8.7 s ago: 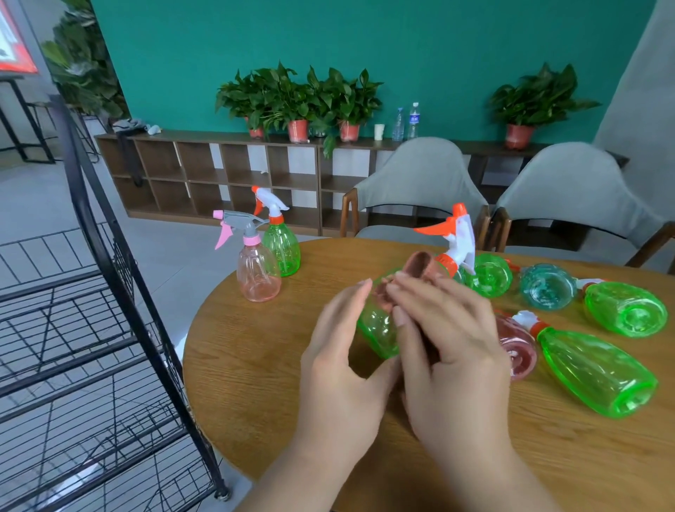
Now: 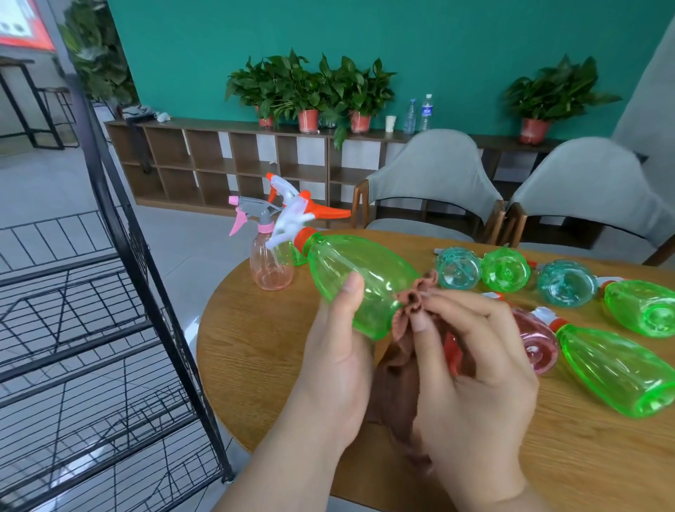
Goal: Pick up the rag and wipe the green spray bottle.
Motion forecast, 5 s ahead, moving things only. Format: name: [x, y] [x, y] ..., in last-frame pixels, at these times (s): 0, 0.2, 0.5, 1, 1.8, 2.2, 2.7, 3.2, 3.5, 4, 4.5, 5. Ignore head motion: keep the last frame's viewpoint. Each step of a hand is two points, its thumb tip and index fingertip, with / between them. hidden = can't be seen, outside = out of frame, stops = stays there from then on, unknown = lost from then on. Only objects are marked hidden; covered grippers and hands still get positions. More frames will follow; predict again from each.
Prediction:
green spray bottle with white and orange trigger: hidden hidden [392, 307] [422, 330] [395, 295] [381, 276] [390, 293] [418, 330] [423, 333] [399, 306] [387, 293] [387, 291]
brown rag: hidden hidden [435, 336] [445, 432] [423, 438] [413, 420] [417, 378] [463, 406] [454, 401] [427, 341] [426, 366] [410, 352]

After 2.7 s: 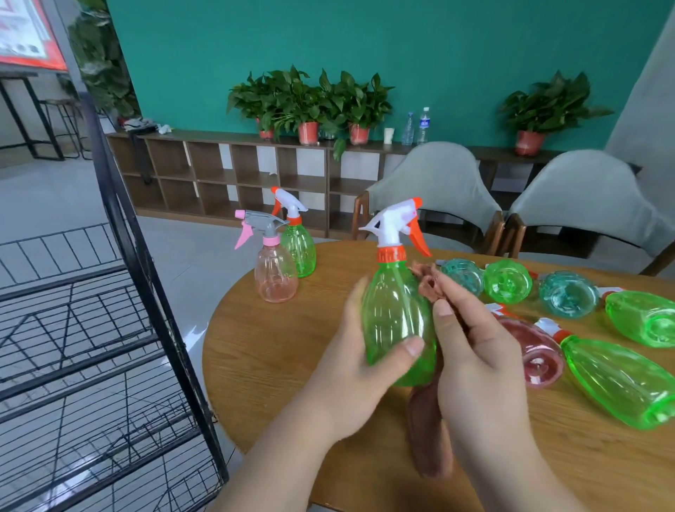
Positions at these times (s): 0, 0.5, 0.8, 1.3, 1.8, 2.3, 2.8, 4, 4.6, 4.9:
green spray bottle with white and orange trigger: [399, 307] [428, 345] [433, 348] [408, 320] [396, 307] [395, 306] [394, 317] [409, 347] [413, 344] [417, 341]
brown rag: [428, 393] [476, 422] [466, 417] [437, 355] [437, 381] [421, 367] [443, 391] [428, 401] [463, 380] [483, 359]
left hand: [417, 344]/[373, 276] [430, 373]/[393, 289] [434, 368]/[394, 295] [432, 355]/[354, 268] [409, 331]/[360, 271] [379, 308]/[398, 299] [431, 330]/[417, 311] [396, 305]/[392, 307] [451, 352]/[421, 310] [413, 331]/[419, 328]
right hand: [440, 304]/[431, 270] [428, 313]/[412, 288] [421, 320]/[424, 292] [420, 312]/[443, 266] [442, 299]/[415, 292] [447, 301]/[435, 271] [432, 298]/[406, 298] [438, 300]/[408, 308] [484, 298]/[468, 292] [488, 290]/[497, 278]

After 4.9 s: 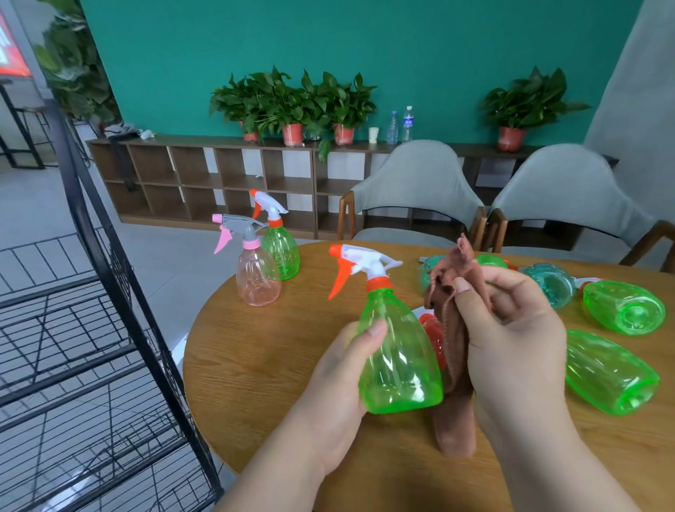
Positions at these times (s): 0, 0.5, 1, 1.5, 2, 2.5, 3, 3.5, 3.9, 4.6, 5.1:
green spray bottle with white and orange trigger: [393, 339] [385, 328] [402, 349] [410, 361] [415, 366] [408, 359] [414, 359] [413, 360] [415, 360] [396, 350] [408, 356]
brown rag: [457, 354] [447, 360] [437, 352] [448, 351] [463, 364] [441, 310] [440, 289] [434, 284] [451, 369] [437, 396] [450, 436]
left hand: [387, 329]/[397, 326] [364, 319]/[388, 313] [419, 363]/[402, 320] [436, 386]/[414, 322] [434, 384]/[414, 319] [430, 379]/[397, 309] [444, 388]/[406, 311] [449, 398]/[412, 313] [441, 391]/[404, 312] [420, 363]/[384, 301] [412, 359]/[405, 319]
right hand: [460, 285]/[468, 273] [451, 301]/[453, 286] [445, 289]/[439, 264] [445, 288]/[444, 272] [464, 283]/[464, 270] [443, 293]/[440, 259] [445, 288]/[444, 270] [436, 294]/[433, 276] [455, 283]/[454, 262] [414, 308]/[412, 286] [424, 303]/[410, 296]

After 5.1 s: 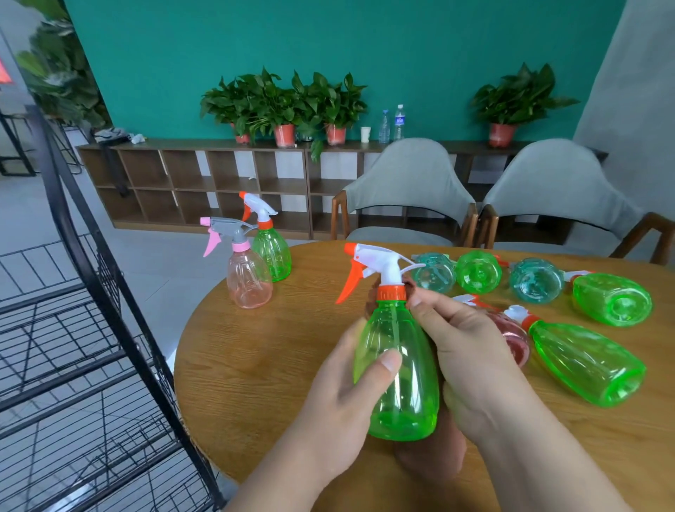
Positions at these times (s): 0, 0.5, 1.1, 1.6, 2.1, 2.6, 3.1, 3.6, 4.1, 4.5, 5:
green spray bottle with white and orange trigger: [395, 354] [393, 349] [394, 351] [398, 364] [386, 347] [372, 345] [379, 344] [389, 355] [382, 353] [386, 358] [384, 359]
brown rag: [438, 433] [431, 372] [449, 368] [461, 369] [436, 353] [418, 358] [421, 357] [434, 369] [429, 382] [427, 377] [435, 357]
left hand: [398, 357]/[392, 317] [415, 365]/[358, 285] [424, 378]/[373, 294] [419, 383]/[368, 295] [376, 324]/[376, 332] [332, 322]/[360, 324] [370, 324]/[383, 337] [384, 339]/[396, 329] [371, 336]/[385, 326] [388, 348]/[386, 326] [388, 347]/[380, 322]
right hand: [411, 301]/[396, 294] [420, 294]/[422, 280] [440, 280]/[437, 258] [444, 285]/[435, 269] [431, 287]/[424, 263] [427, 293]/[425, 269] [424, 286]/[432, 263] [424, 286]/[424, 265] [412, 294]/[407, 274] [415, 286]/[408, 265] [441, 279]/[430, 259]

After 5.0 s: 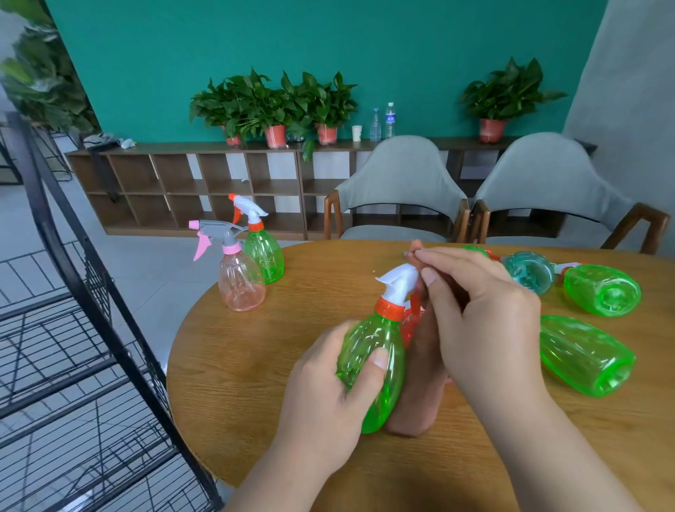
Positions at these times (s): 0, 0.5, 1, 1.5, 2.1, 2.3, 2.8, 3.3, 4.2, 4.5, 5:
green spray bottle with white and orange trigger: [374, 357] [384, 360] [368, 345] [368, 346] [379, 362] [360, 344] [316, 308] [317, 270] [311, 245] stops
brown rag: [425, 354] [428, 353] [418, 357] [427, 365] [415, 345] [394, 358] [384, 381] [389, 340] [398, 313] [428, 312] [527, 328]
left hand: [378, 345]/[371, 320] [378, 343]/[385, 330] [353, 330]/[383, 347] [354, 321]/[376, 325] [382, 352]/[385, 340] [350, 329]/[364, 321] [332, 298]/[310, 289] [332, 267]/[297, 259] [324, 245]/[286, 243] [345, 258]/[317, 257] [413, 251]/[410, 255]
right hand: [429, 275]/[418, 256] [426, 280]/[428, 263] [406, 286]/[409, 269] [421, 272]/[389, 266] [398, 289]/[395, 270] [385, 297]/[381, 283] [378, 315]/[377, 304] [401, 286]/[404, 271] [412, 273]/[418, 249] [445, 265]/[451, 243] [551, 261]/[558, 243]

